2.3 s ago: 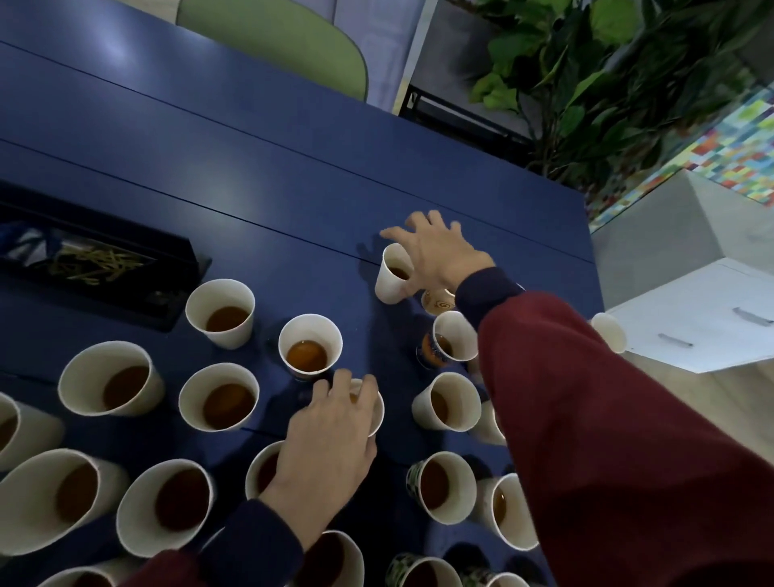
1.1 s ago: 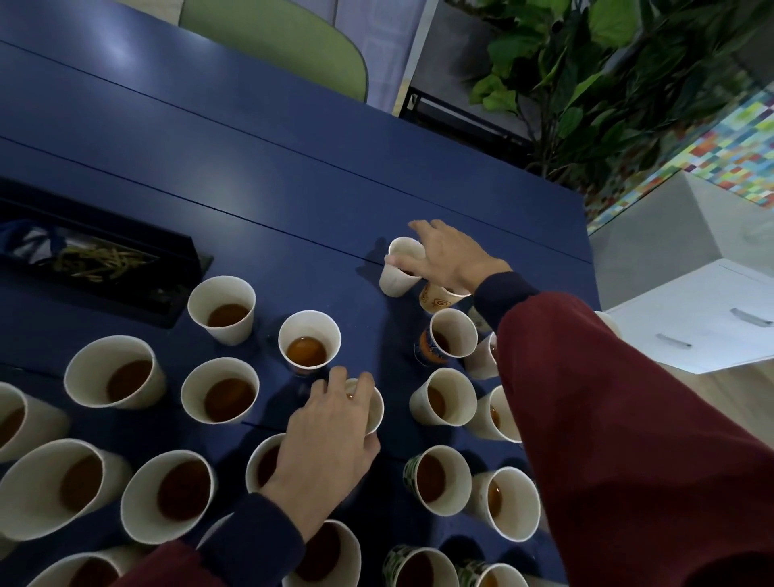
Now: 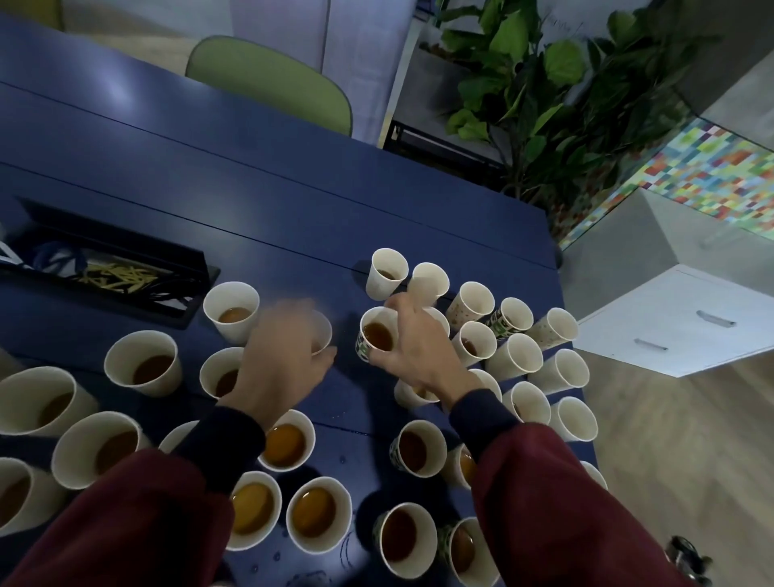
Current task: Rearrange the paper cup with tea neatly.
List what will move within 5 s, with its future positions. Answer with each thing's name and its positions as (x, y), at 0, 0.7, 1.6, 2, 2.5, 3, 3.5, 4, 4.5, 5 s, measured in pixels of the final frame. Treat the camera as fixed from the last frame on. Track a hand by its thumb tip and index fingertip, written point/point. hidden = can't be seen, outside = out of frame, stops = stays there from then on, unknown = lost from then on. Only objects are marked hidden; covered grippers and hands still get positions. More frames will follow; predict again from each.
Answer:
green patterned paper cup with tea: (377, 334) (369, 317) (375, 320) stops
blue and orange paper cup with tea: (311, 333) (313, 332) (358, 399) (376, 398) (363, 372) stops
green patterned paper cup with tea: (285, 439) (285, 439) (285, 439) (285, 439) (290, 439) (289, 410) (365, 470) (392, 458) (349, 445) (350, 444)
white paper cup with tea: (319, 514) (319, 514) (319, 514) (319, 514) (319, 514) (319, 514) (319, 514) (329, 510) (307, 562) (306, 567)
left hand: (333, 349)/(307, 308) (328, 351)/(307, 302) (373, 407)/(353, 347) (290, 447)/(274, 401) (312, 462)/(297, 411) (308, 432)/(292, 381) (357, 456)/(348, 405) (341, 544)/(337, 479) (327, 581)/(319, 527) (329, 583)/(317, 524)
right hand: (366, 349)/(387, 311) (353, 325)/(384, 298) (328, 437)/(364, 358) (352, 409)/(391, 379) (342, 383)/(377, 360) (336, 414)/(378, 360) (330, 490)/(382, 424) (375, 484)/(408, 432) (330, 469)/(359, 415) (336, 472)/(364, 421)

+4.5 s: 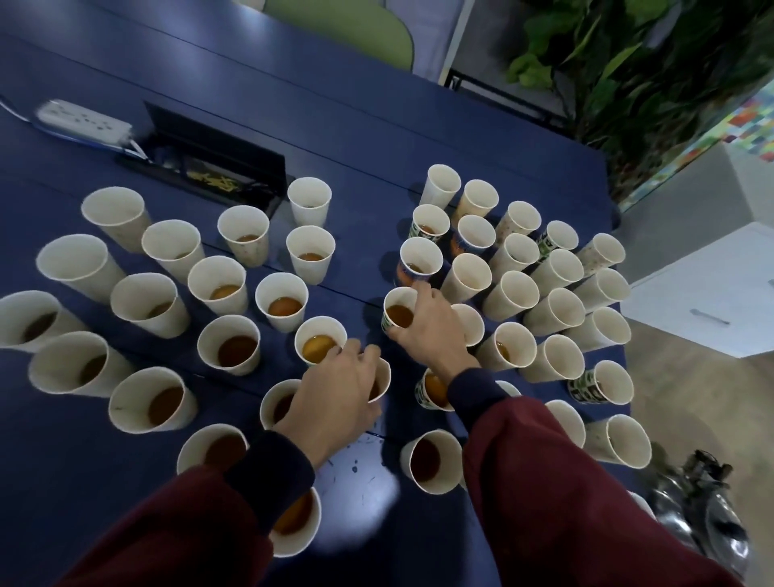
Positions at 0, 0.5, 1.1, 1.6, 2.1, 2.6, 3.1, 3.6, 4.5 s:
white paper cup with tea: (368, 378) (368, 376) (396, 357) (396, 380) (386, 364) stops
green patterned paper cup with tea: (321, 341) (321, 341) (321, 341) (325, 340) (322, 337) (322, 339) (352, 386) (363, 443) (353, 435)
white paper cup with tea: (285, 405) (285, 405) (285, 405) (285, 405) (285, 405) (285, 405) (285, 405) (294, 414) (309, 401)
left hand: (383, 389)/(378, 352) (385, 386)/(378, 345) (421, 370)/(396, 324) (349, 355)/(332, 310) (343, 362)/(337, 318) (330, 356)/(341, 325) (359, 418)/(374, 328) (307, 445)/(312, 379) (328, 419)/(326, 357)
right hand: (386, 325)/(412, 289) (390, 331)/(415, 298) (365, 407)/(400, 337) (372, 394)/(406, 371) (363, 372)/(402, 359) (365, 387)/(423, 351) (308, 407)/(374, 348) (339, 466)/(382, 411) (303, 444)/(343, 377)

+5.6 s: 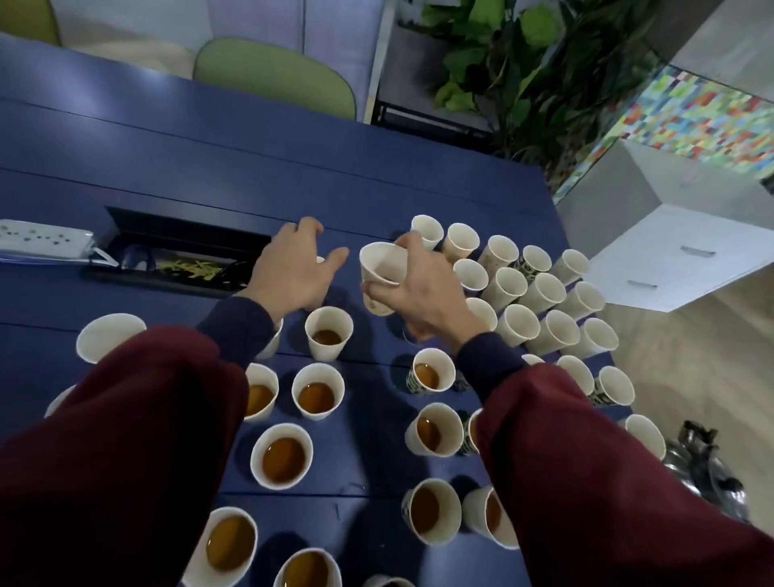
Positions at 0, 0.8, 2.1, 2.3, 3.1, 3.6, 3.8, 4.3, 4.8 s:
white paper cup with tea: (383, 276) (376, 228) (375, 218) (375, 218) (375, 218) (375, 218) (374, 219) (374, 227) (376, 219)
white paper cup with tea: (312, 266) (320, 274) (323, 265) (341, 258) (374, 248) (372, 265) stops
left hand: (347, 249)/(319, 230) (325, 273)/(317, 256) (329, 274)/(317, 247) (350, 267)/(338, 236) (351, 301)/(334, 274) (347, 328)/(333, 297) (349, 325)/(337, 296) (350, 320)/(336, 296) (351, 319)/(338, 292)
right hand: (362, 279)/(397, 250) (367, 225)/(390, 220) (368, 250)/(388, 220) (339, 280)/(357, 228) (366, 258)/(384, 237) (358, 269)/(392, 254) (370, 214)/(400, 208) (381, 240)/(377, 212) (369, 224)/(391, 201)

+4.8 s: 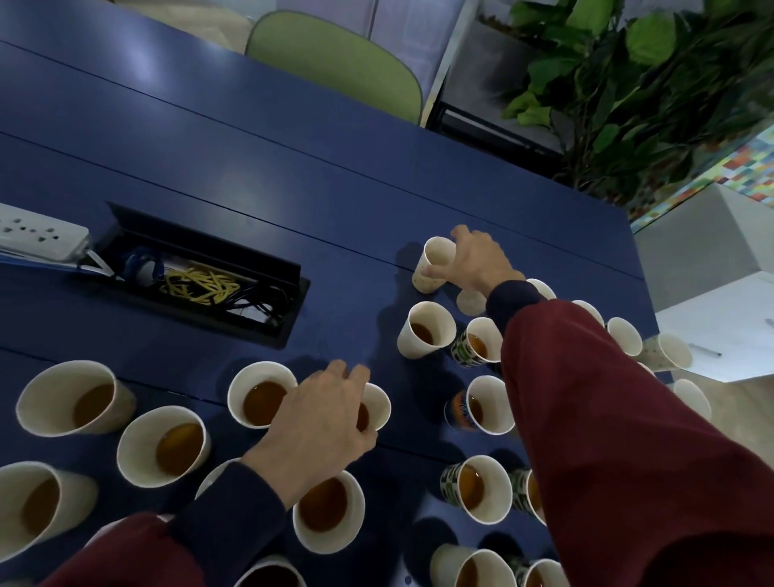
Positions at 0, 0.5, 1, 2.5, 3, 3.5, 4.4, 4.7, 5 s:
white paper cup with tea: (366, 409) (366, 410) (365, 410) (378, 386) (415, 445) (415, 394) (415, 378) (422, 384) (424, 388)
white paper cup with tea: (262, 395) (262, 395) (262, 395) (262, 395) (262, 395) (262, 395) (272, 392) (292, 385) (359, 441)
left hand: (387, 413)/(375, 370) (384, 416)/(370, 373) (385, 417)/(372, 368) (393, 413)/(384, 367) (449, 487)/(422, 405) (416, 410)/(391, 371) (294, 414)/(278, 368) (318, 405)/(298, 362) (382, 458)/(370, 391)
right hand: (424, 268)/(455, 241) (418, 348)/(416, 301) (421, 322)/(431, 285) (414, 418)/(430, 341) (372, 496)/(425, 418) (398, 420)/(432, 387) (411, 399)/(433, 360) (410, 414)/(444, 357) (334, 522)/(378, 416)

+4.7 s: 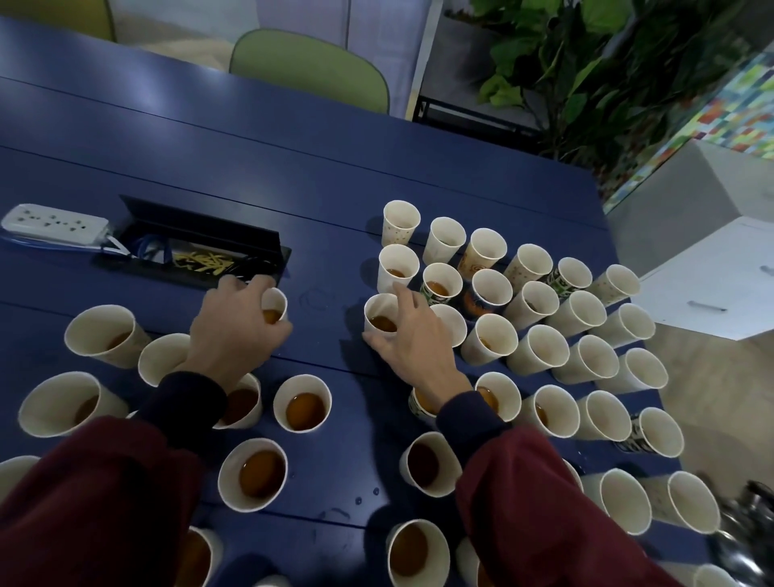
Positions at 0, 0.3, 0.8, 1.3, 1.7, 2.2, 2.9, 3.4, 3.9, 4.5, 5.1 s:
white paper cup with tea: (266, 309) (309, 327) (322, 391) (370, 390) (367, 381) (367, 379) (365, 390) (365, 390) (365, 390) (366, 381) (368, 392)
white paper cup with tea: (302, 403) (302, 403) (302, 403) (309, 401) (311, 401) (308, 395) (333, 450) (351, 453) (359, 458) stops
left hand: (288, 323)/(271, 293) (326, 339)/(317, 295) (337, 391)/(337, 337) (317, 427)/(304, 372) (323, 429)/(322, 373) (317, 419)/(316, 373) (339, 459)/(335, 396) (283, 499)/(282, 433) (278, 500)/(282, 435) (278, 493)/(283, 432) (276, 496)/(276, 438)
right hand: (366, 331)/(393, 285) (294, 389)/(325, 314) (288, 417)/(341, 357) (348, 403)/(384, 370) (346, 391)/(379, 360) (343, 394)/(380, 355) (301, 472)/(347, 412) (325, 473)/(362, 438) (353, 439)/(390, 419) (341, 390)/(377, 356) (341, 416)/(372, 369)

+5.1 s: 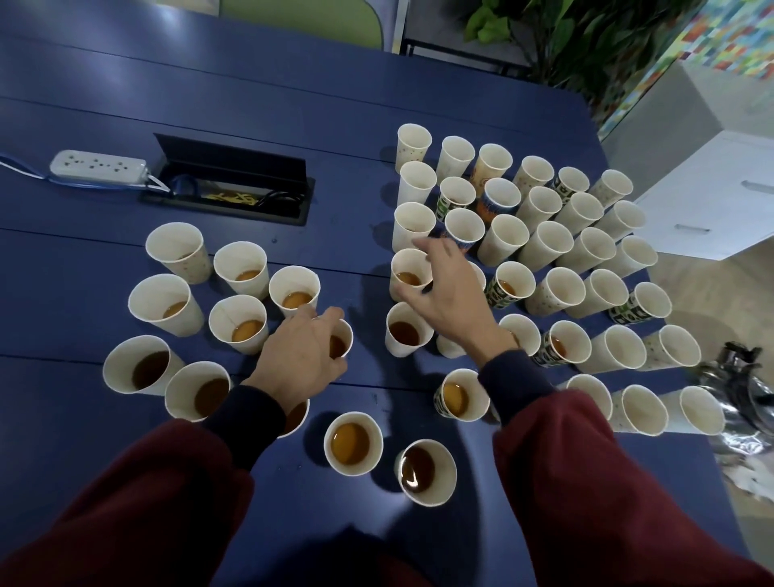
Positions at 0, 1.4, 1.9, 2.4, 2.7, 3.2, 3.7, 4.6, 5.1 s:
white paper cup with tea: (331, 339) (397, 393) (401, 394) stops
white paper cup with tea: (426, 472) (426, 472) (426, 472) (426, 472) (426, 472) (426, 472) (424, 477) (390, 319) (345, 164)
left hand: (349, 353)/(341, 311) (360, 480)/(364, 412) (386, 391)/(375, 370) (393, 389)/(394, 383) (394, 384)/(382, 375) (381, 489)/(365, 407) (387, 470)/(367, 402) (402, 369)/(392, 299) (324, 210)/(308, 176)
right hand: (396, 282)/(416, 246) (383, 416)/(409, 365) (440, 417)/(465, 369) (455, 418)/(467, 370) (447, 418)/(470, 368) (409, 498)/(426, 427) (411, 504)/(421, 453) (356, 350)/(378, 269) (331, 163)/(352, 135)

